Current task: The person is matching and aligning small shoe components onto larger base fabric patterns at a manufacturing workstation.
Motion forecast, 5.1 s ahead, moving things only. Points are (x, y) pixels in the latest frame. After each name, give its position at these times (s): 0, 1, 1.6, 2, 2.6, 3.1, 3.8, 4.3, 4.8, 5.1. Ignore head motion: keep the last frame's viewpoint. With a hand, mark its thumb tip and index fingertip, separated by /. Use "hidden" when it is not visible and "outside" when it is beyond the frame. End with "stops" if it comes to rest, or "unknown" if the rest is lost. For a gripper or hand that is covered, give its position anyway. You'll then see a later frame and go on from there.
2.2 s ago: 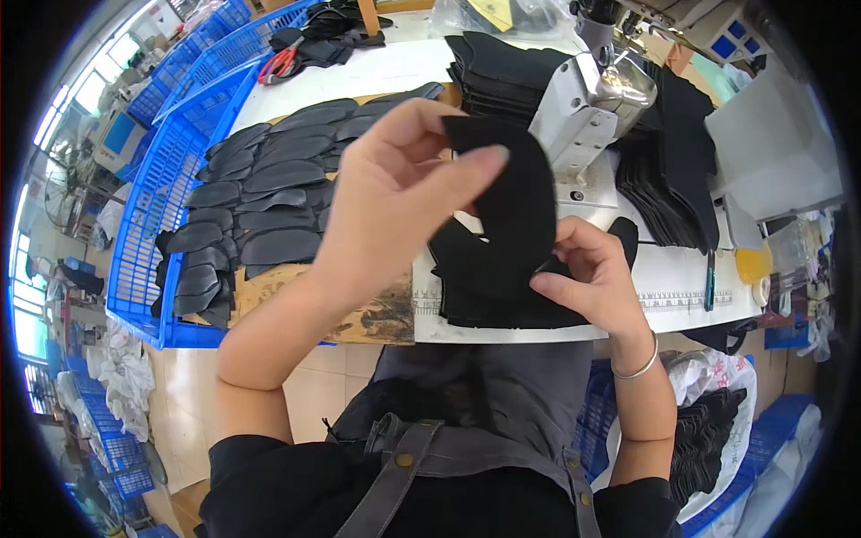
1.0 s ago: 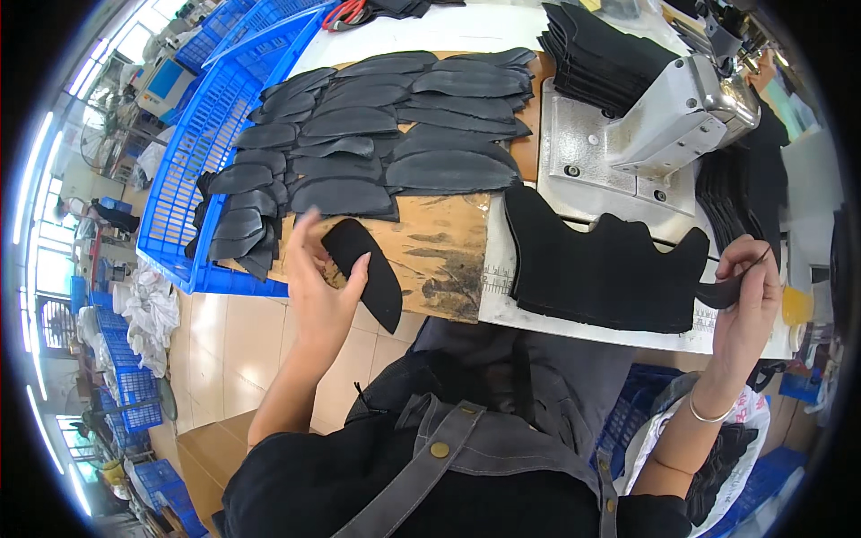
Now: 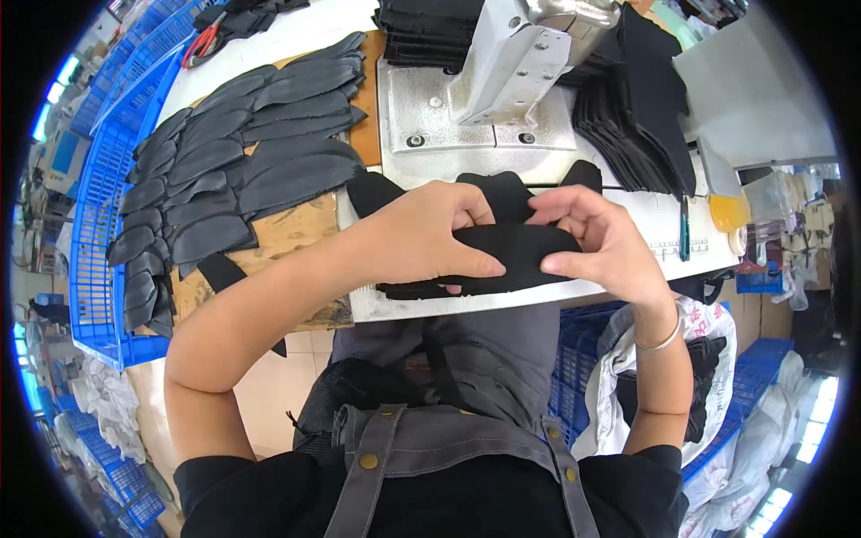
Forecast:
small black curved shoe piece: (511, 253) (508, 258) (505, 258) (488, 259) (480, 262) (480, 265) (511, 256) (511, 258) (470, 266) (470, 266)
left hand: (501, 270)/(476, 251) (486, 274)/(435, 246) (484, 272)/(441, 243) (464, 269)/(423, 248) (456, 276)/(419, 259) (401, 302)/(399, 248) (478, 331)/(514, 271) (474, 319)/(513, 274) (405, 340)/(401, 298) (379, 300)/(386, 272)
right hand: (548, 265)/(535, 204) (523, 271)/(522, 233) (521, 271)/(519, 231) (509, 278)/(510, 224) (512, 280)/(517, 227) (510, 276)/(514, 225) (558, 251)/(577, 250) (561, 255)/(580, 248) (522, 297)/(510, 218) (531, 281)/(516, 231)

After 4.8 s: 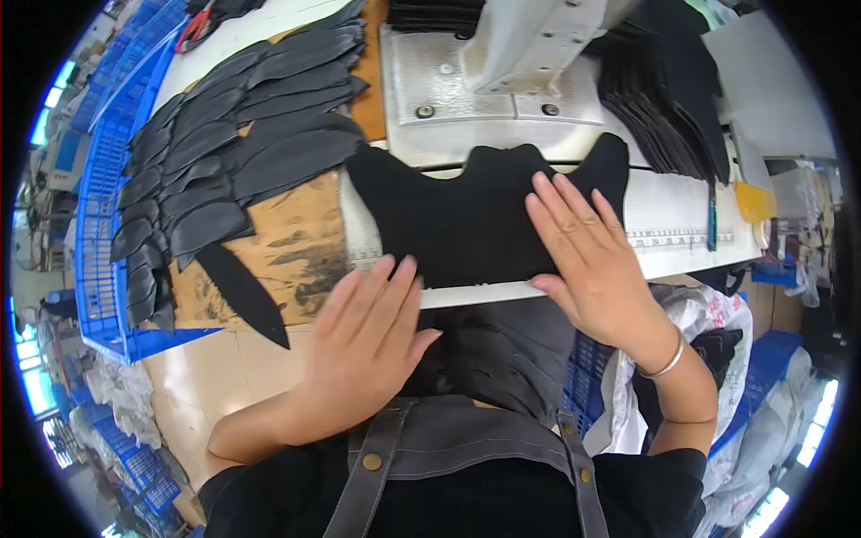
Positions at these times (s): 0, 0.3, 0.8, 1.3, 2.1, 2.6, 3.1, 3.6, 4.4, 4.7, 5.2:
small black curved shoe piece: (495, 252) (495, 252) (495, 252) (495, 252) (513, 237) (491, 263) hidden hidden hidden hidden hidden
small black curved shoe piece: (243, 293) (243, 293) (243, 293) (243, 293) (243, 293) (243, 293) (243, 293) (243, 293) (235, 304) (186, 302) (468, 322)
black scalloped base fabric panel: (487, 219) (487, 219) (487, 219) (487, 219) (506, 209) (450, 199) outside outside outside stops
left hand: (415, 332)/(410, 288) (385, 292)/(392, 263) (409, 291)/(411, 286) (420, 302)/(416, 301) (449, 270)/(472, 222) (396, 296)/(436, 225) outside outside (256, 333)/(260, 288) (224, 306)/(222, 275) (479, 365)/(463, 250)
right hand: (541, 286)/(531, 200) (552, 269)/(536, 214) (551, 266)/(534, 215) (554, 262)/(537, 213) (575, 238)/(566, 199) (585, 256)/(575, 215) (579, 231)/(588, 201) (575, 230)/(579, 201) (603, 226)/(590, 196) (537, 328)/(511, 289) (495, 326)/(484, 297)

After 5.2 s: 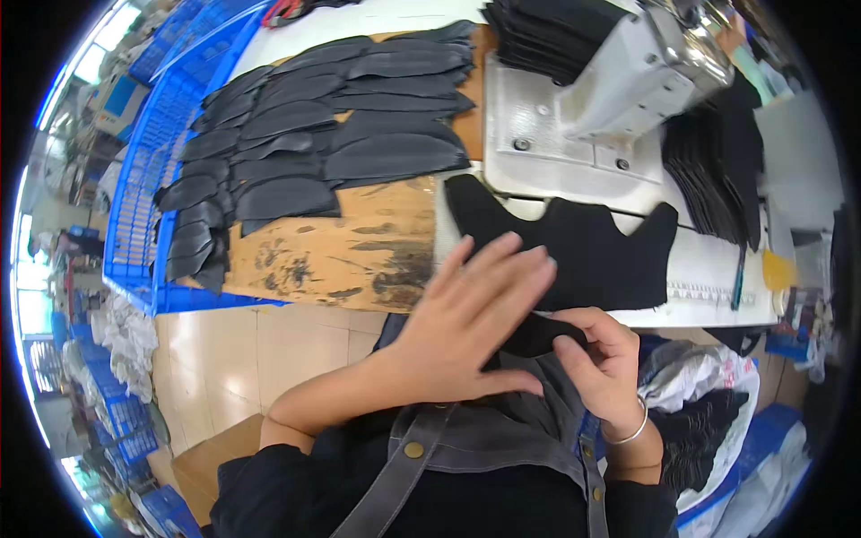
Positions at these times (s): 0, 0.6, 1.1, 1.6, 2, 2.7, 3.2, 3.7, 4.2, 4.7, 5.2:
small black curved shoe piece: (535, 335) (593, 285) (592, 286) (592, 287) (588, 286) (569, 286) (572, 287) (605, 283) (603, 282) (603, 282) (605, 253)
black scalloped base fabric panel: (572, 253) (572, 253) (572, 253) (572, 253) (572, 253) (572, 253) (572, 253) (572, 253) (572, 253) (572, 253) (600, 230)
left hand: (531, 377)/(544, 270) (576, 285)/(545, 262) (570, 301)/(542, 264) (571, 303)/(546, 266) (564, 302)/(544, 266) (540, 288)/(511, 271) (524, 311)/(534, 252) (555, 356)/(609, 293) (545, 350)/(606, 293) (523, 329)/(529, 261) (549, 269)/(587, 223)
right hand: (553, 344)/(549, 316) (619, 297)/(625, 271) (605, 305)/(617, 267) (604, 309)/(618, 269) (589, 309)/(608, 252) (593, 314)/(609, 247) (592, 307)/(611, 246) (631, 286)/(636, 265) (625, 291)/(629, 266) (622, 312)/(625, 265) (644, 275)/(647, 248)

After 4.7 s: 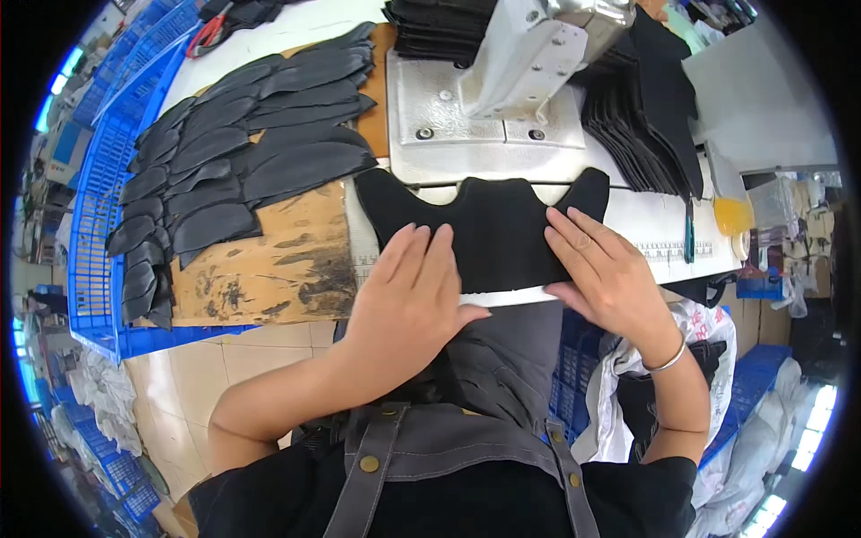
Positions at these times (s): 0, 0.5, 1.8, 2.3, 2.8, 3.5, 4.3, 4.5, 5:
small black curved shoe piece: (498, 264) (527, 226) hidden hidden hidden hidden hidden hidden hidden
small black curved shoe piece: hidden hidden hidden hidden hidden (165, 166) (165, 163) (161, 163) (435, 263)
black scalloped base fabric panel: (487, 233) (515, 203) outside outside stops
left hand: (459, 317)/(450, 248) (465, 251)/(496, 198) outside (369, 37)/(364, 14) (214, 209)/(206, 165) (179, 165)/(185, 142) (192, 160)/(181, 160) (190, 159)/(179, 159) (467, 261)/(439, 261)
right hand: (562, 283)/(554, 235) (573, 241)/(569, 212) (562, 237)/(569, 203) (561, 236)/(563, 212) (570, 231)/(561, 212) (568, 228)/(562, 213) (567, 230)/(561, 213) (567, 230)/(561, 213) (473, 305)/(480, 239)

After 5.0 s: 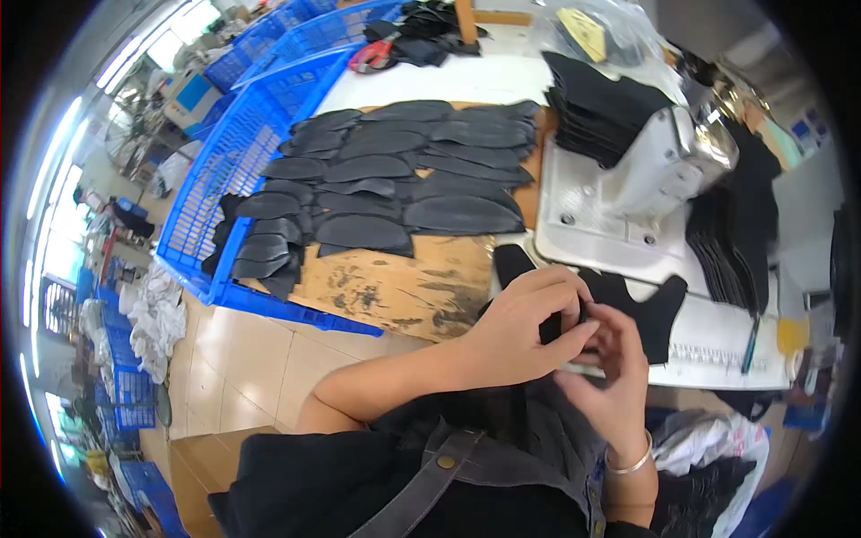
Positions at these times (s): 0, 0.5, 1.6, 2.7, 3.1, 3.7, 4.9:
small black curved shoe piece: (554, 327) (640, 330) (601, 341) (587, 337) stops
left hand: (578, 332)/(558, 326) (593, 366)/(576, 346) (584, 352)/(552, 326) (563, 343)/(539, 324) (556, 343)/(539, 325) stops
right hand: (571, 368)/(591, 317) (646, 342)/(672, 319) (612, 362)/(626, 324) (599, 361)/(619, 307) stops

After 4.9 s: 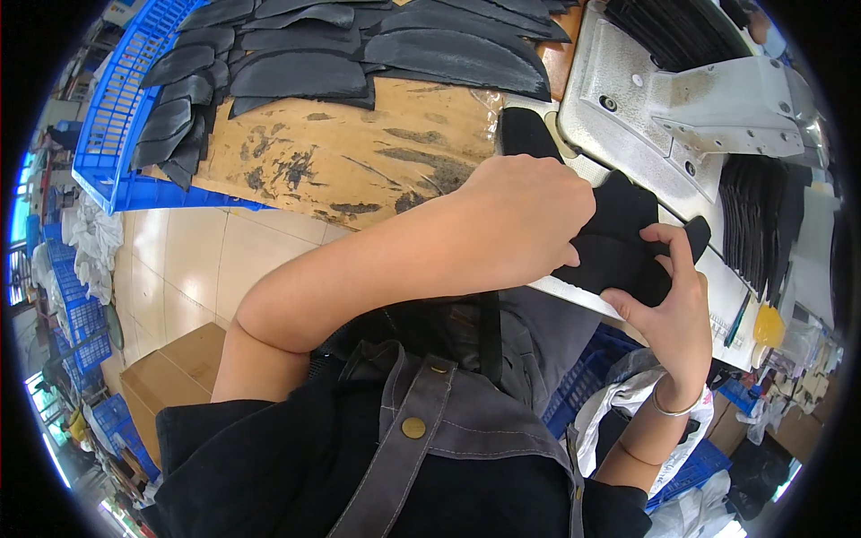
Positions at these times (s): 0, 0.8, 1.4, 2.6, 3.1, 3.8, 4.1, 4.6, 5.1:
small black curved shoe piece: (601, 264) (629, 274) (623, 269) hidden hidden hidden hidden hidden hidden
black scalloped base fabric panel: (611, 222) (611, 222) (611, 222) hidden outside (750, 86) (686, 16) stops
stack of black fabric panels: (763, 222) (763, 222) (763, 222) (763, 222) (763, 222) (763, 222) (770, 204) (762, 202) (744, 233)
left hand: (564, 257)/(544, 233) (569, 335)/(624, 255) (558, 326)/(628, 287) unknown
right hand: (608, 294)/(647, 234) (648, 282)/(665, 257) (650, 283)/(659, 269) (631, 301)/(692, 264) (620, 280)/(648, 250) (652, 300)/(676, 276) (763, 273)/(748, 254) (764, 255)/(748, 240) (726, 305)/(716, 277)

